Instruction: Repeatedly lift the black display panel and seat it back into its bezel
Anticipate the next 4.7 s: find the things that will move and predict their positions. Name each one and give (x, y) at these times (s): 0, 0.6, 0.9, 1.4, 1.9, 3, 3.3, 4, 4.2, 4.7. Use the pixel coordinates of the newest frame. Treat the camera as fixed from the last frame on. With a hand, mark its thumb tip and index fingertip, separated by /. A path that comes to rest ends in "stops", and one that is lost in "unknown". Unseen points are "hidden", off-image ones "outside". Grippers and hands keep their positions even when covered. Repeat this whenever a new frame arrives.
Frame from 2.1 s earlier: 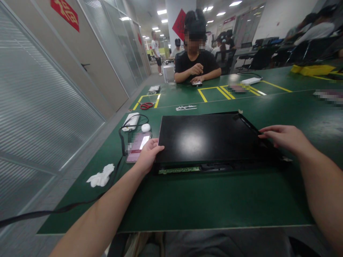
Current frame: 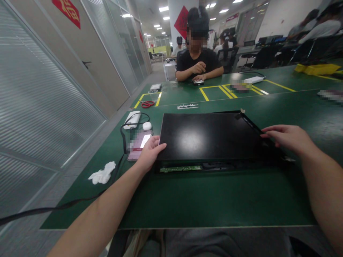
left hand: (168, 145)/(163, 139) (169, 145)/(164, 138) (169, 146)/(164, 139) (166, 146)/(164, 141) (166, 149)/(165, 145) (172, 160)/(172, 146) (173, 164)/(178, 153) (175, 164)/(180, 157) (175, 164)/(180, 156) (168, 153)/(171, 144)

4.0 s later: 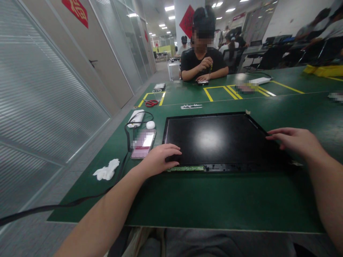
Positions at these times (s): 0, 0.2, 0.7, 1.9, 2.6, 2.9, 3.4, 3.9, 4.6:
left hand: (178, 163)/(183, 157) (178, 163)/(183, 155) (171, 152)/(174, 144) (185, 169)/(180, 144) (186, 168)/(183, 149) (179, 154)/(172, 141) (168, 146)/(168, 136) (162, 138)/(158, 128) (170, 138)/(170, 132)

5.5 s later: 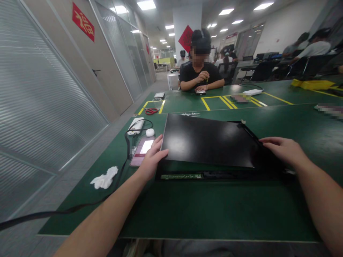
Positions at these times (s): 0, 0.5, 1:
black display panel: (209, 141) (211, 137) (215, 137)

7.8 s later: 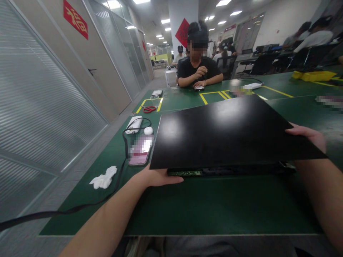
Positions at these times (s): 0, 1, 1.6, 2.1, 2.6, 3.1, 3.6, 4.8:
black display panel: (228, 133) (239, 127) (229, 128) (210, 133) (207, 136) (208, 137) stops
left hand: (180, 181)/(183, 160) (167, 153)/(162, 131) (156, 141)/(159, 135) (160, 144)/(159, 138) (162, 146)/(160, 140) (164, 146)/(162, 140) (163, 146)/(161, 140) (165, 150)/(162, 143)
right hand: (285, 128)/(276, 119) (294, 128)/(285, 121) (287, 127)/(276, 120) (272, 135)/(266, 127) (271, 131)/(268, 130) (271, 132)/(268, 130) (270, 131)/(267, 131) (267, 135)/(265, 134)

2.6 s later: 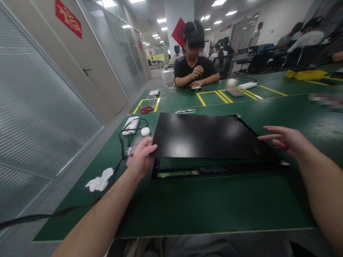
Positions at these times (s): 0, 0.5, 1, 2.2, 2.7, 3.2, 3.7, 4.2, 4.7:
black display panel: (204, 136) (204, 136) (204, 136) (206, 138) (207, 140) stops
left hand: (159, 147)/(156, 141) (161, 146)/(159, 141) (160, 146)/(158, 140) (161, 150)/(159, 143) (164, 154)/(162, 144) (164, 155)/(162, 139) (165, 155)/(163, 140) stops
right hand: (266, 130)/(263, 128) (267, 130)/(263, 129) (265, 129)/(263, 129) (262, 133)/(261, 132) (262, 135)/(260, 134) stops

